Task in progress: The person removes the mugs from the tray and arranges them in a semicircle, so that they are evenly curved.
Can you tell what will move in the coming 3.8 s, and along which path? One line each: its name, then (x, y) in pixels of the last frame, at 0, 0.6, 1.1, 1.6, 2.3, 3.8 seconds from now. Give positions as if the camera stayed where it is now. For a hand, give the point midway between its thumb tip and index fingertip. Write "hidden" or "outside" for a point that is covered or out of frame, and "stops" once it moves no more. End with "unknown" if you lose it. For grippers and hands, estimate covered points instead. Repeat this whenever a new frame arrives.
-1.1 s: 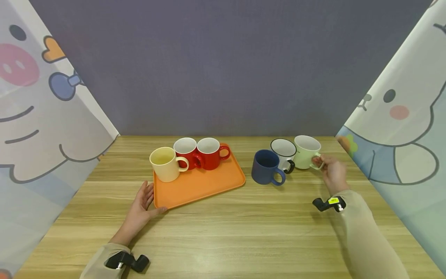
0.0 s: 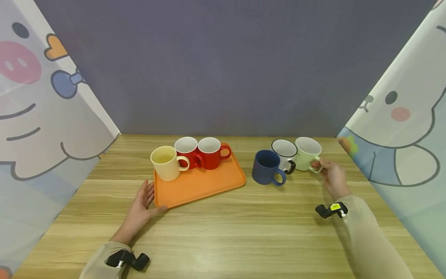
right hand: (324, 161) (323, 161) (339, 159) (340, 148) (307, 137) (240, 137)

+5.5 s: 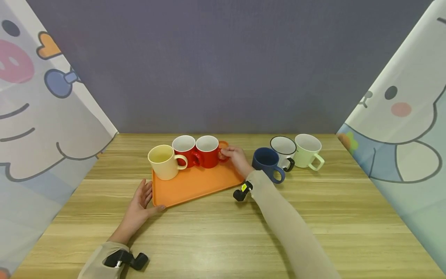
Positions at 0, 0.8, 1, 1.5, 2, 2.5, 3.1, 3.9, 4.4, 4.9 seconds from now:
red mug with white inside: (208, 152) (208, 152) (209, 152) (213, 148) (217, 143) (224, 137) (236, 133) (267, 130) (287, 131) (304, 133)
right hand: (219, 152) (218, 154) (218, 155) (222, 151) (227, 147) (236, 143) (249, 140) (283, 138) (303, 139) (320, 143)

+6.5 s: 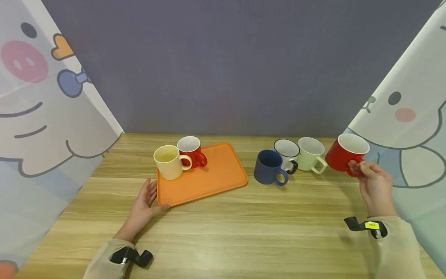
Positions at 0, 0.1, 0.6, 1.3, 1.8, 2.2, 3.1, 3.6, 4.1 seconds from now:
red mug with white inside: (347, 153) (347, 155) (339, 162) (334, 167) stops
right hand: (366, 164) (365, 166) (356, 172) (351, 177) (349, 177) (349, 178) (361, 174) (354, 161) (326, 154)

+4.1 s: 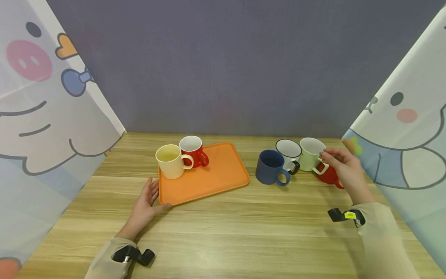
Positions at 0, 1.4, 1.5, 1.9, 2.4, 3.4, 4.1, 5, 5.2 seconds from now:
right hand: (328, 154) (245, 160) (240, 161) (225, 165) (214, 162) (199, 156) (196, 156) (200, 155) (202, 154)

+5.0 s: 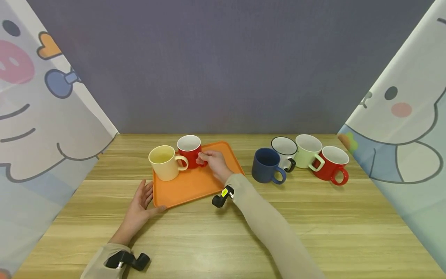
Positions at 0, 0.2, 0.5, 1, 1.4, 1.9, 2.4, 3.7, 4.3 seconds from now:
red mug with white inside: (190, 151) (192, 149) (195, 149) (198, 147) (203, 146) (215, 142) (235, 138) (296, 143) (323, 153)
right hand: (195, 156) (197, 155) (201, 153) (206, 151) (212, 150) (227, 147) (250, 144) (318, 154) (346, 164)

